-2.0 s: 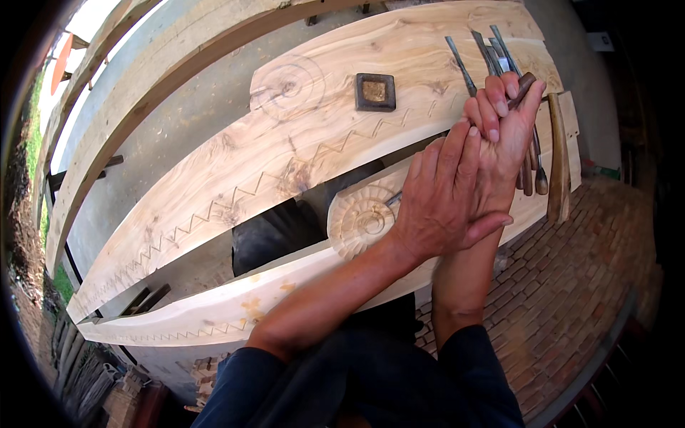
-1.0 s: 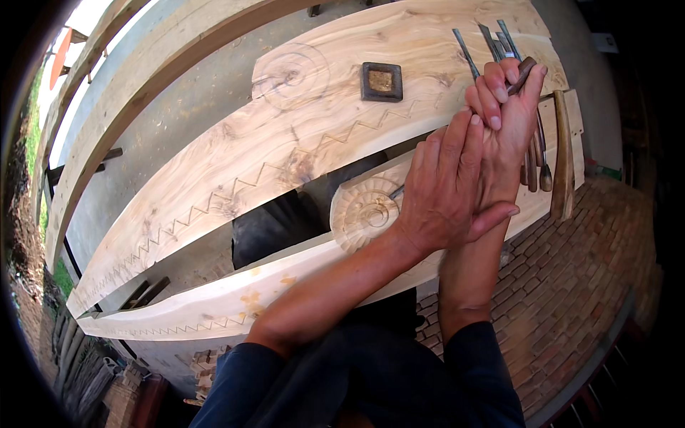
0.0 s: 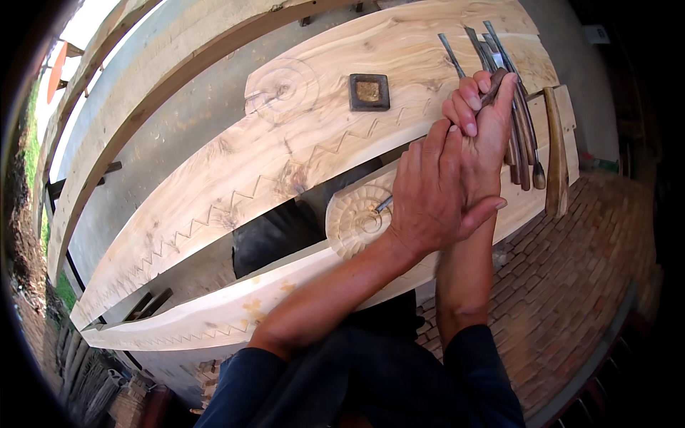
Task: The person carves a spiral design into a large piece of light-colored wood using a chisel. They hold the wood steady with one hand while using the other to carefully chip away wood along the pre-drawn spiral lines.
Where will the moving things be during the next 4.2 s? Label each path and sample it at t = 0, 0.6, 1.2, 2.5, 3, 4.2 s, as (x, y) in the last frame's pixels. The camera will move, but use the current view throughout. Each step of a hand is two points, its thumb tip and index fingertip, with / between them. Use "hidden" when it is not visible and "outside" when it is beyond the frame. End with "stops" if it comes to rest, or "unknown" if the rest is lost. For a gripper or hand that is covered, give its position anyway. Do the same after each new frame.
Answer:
narrow chisel with dark wooden handle: (441, 143) (463, 150) (456, 147) (471, 177) (472, 179) (462, 172)
left hand: (499, 206)/(454, 126) (505, 226)/(483, 142) (504, 217)/(476, 137) (503, 226)/(488, 150) (501, 231)/(489, 152) (465, 190)/(480, 145)
right hand: (518, 76)/(485, 87) (549, 96)/(513, 103) (538, 87)/(503, 97) (559, 134)/(539, 135) (559, 136)/(539, 145) (548, 121)/(524, 135)

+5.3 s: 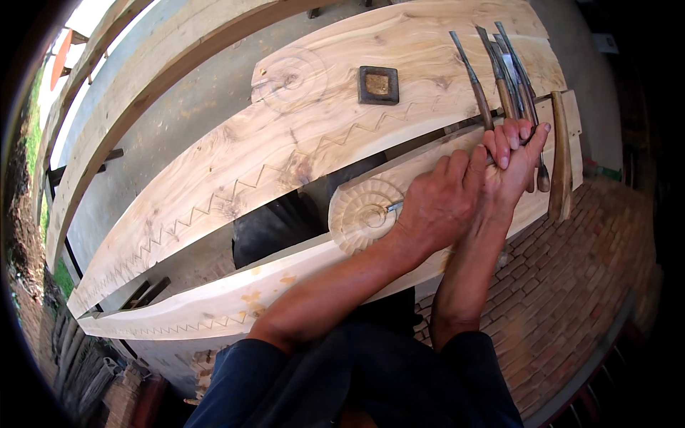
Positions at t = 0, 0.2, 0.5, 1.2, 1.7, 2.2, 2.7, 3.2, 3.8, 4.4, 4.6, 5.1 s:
narrow chisel with dark wooden handle: (462, 170) (462, 169) (477, 177) (479, 176) (471, 168) (463, 166) (479, 176) (476, 176) (473, 178) (478, 176) (479, 176) (474, 165)
left hand: (471, 184)/(480, 146) (471, 184)/(477, 145) (478, 194)/(496, 154) (475, 193)/(493, 154) (474, 185)/(487, 144) (473, 182)/(479, 143) (481, 197)/(498, 157) (476, 194)/(493, 154) (475, 191)/(489, 152) (477, 194)/(497, 154) (478, 194)/(497, 155) (473, 183)/(491, 145)
right hand: (547, 122)/(523, 134) (547, 121)/(522, 133) (564, 138)/(542, 147) (572, 140)/(545, 149) (561, 123)/(534, 132) (548, 116)/(523, 128) (569, 141)/(545, 149) (567, 137)/(542, 146) (563, 136)/(540, 146) (572, 143)/(546, 151) (572, 143)/(546, 152) (570, 124)/(541, 132)

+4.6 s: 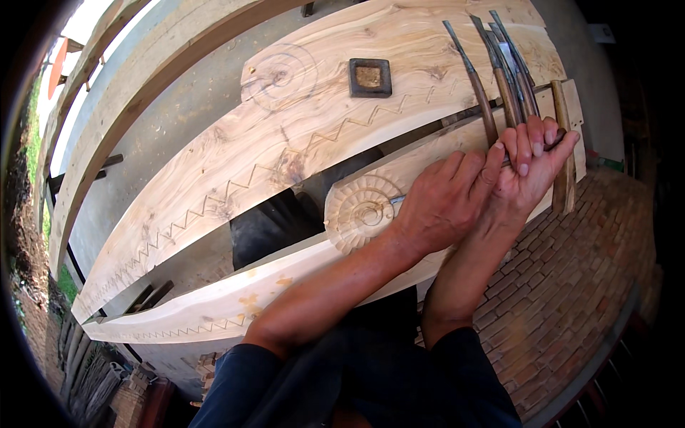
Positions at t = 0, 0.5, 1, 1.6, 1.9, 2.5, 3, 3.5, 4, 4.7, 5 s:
narrow chisel with dark wooden handle: (479, 169) (474, 158) (459, 155) (481, 182) (477, 178) (470, 177) (481, 193) (518, 164) (496, 84) (490, 227) (482, 218)
left hand: (478, 188)/(497, 146) (473, 176)/(491, 136) (468, 170)/(475, 130) (483, 202)/(501, 163) (481, 198)/(498, 159) (478, 188)/(489, 157) (484, 206)/(503, 174) (512, 186)/(544, 150) (456, 100)/(480, 67) (488, 241)/(514, 215) (482, 234)/(509, 204)
right hand: (575, 132)/(549, 142) (572, 112)/(543, 121) (545, 98)/(518, 109) (572, 153)/(549, 158) (570, 148)/(546, 156) (563, 141)/(535, 149) (578, 177)/(554, 178) (619, 239)/(594, 184) (583, 95)/(545, 79) (529, 237)/(533, 221) (522, 231)/(518, 211)

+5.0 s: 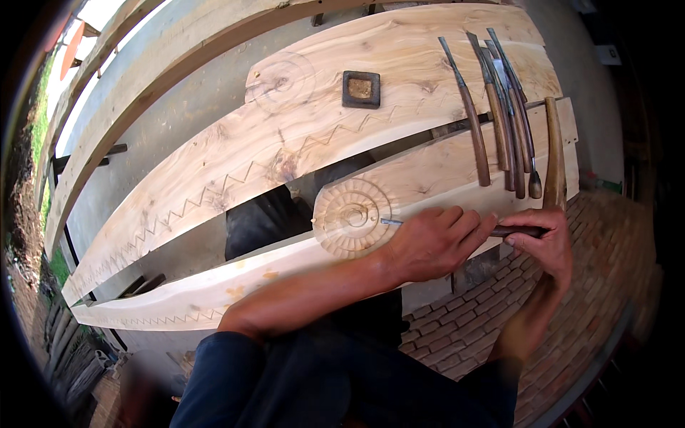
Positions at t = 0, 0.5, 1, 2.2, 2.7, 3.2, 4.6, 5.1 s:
narrow chisel with dark wooden handle: (467, 228) (466, 214) (465, 212) (461, 212) (462, 214) (460, 227) (454, 213) (466, 224)
left hand: (466, 243)/(493, 214) (466, 226)/(490, 197) unknown
right hand: (507, 242)/(504, 223) (508, 218)/(502, 204) (508, 213)/(502, 200) (584, 170)/(518, 173) (594, 181)/(533, 176) (518, 229)/(508, 205) (572, 176)/(508, 190) (506, 230)/(501, 216)

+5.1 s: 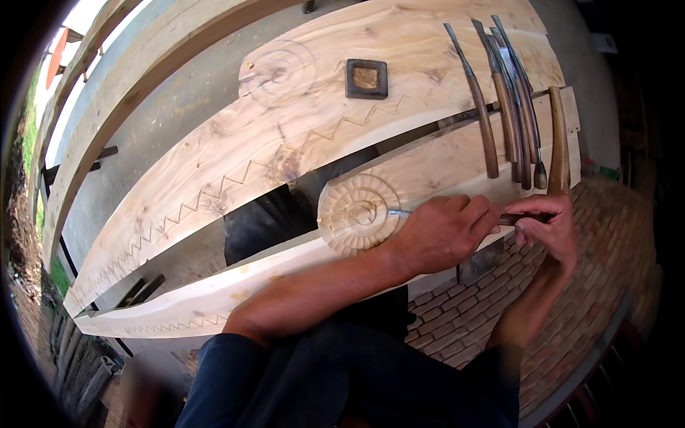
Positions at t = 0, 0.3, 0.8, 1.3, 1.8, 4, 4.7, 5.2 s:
narrow chisel with dark wooden handle: (474, 217) (471, 214) (470, 214) (469, 206) (470, 204) (468, 197) (476, 215) (475, 209)
left hand: (489, 231)/(493, 210) (489, 227)/(494, 206) (490, 226)/(494, 205) (489, 218)/(492, 199) (487, 214)/(485, 197) (490, 206)/(489, 187) (494, 227)/(497, 206) (492, 219)/(495, 199)
right hand: (514, 223)/(509, 208) (513, 214)/(507, 205) (513, 211)/(507, 204) (512, 200)/(505, 195) (594, 168)/(524, 179) (556, 152)/(523, 178) (613, 167)/(546, 185) (605, 167)/(537, 185)

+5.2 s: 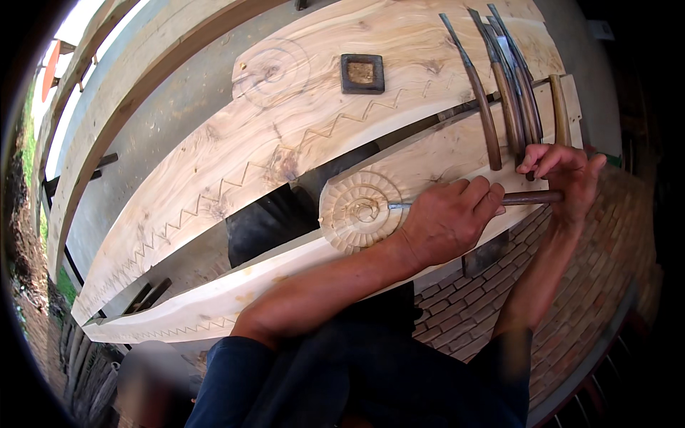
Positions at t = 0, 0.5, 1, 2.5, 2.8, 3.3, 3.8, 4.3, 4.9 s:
right hand: (609, 156)/(540, 176) (614, 156)/(541, 175) (613, 153)/(540, 174) (606, 162)/(546, 177) (605, 155)/(546, 172) (604, 139)/(540, 164) (597, 162)/(544, 182) (607, 175)/(551, 190) (608, 155)/(549, 170)

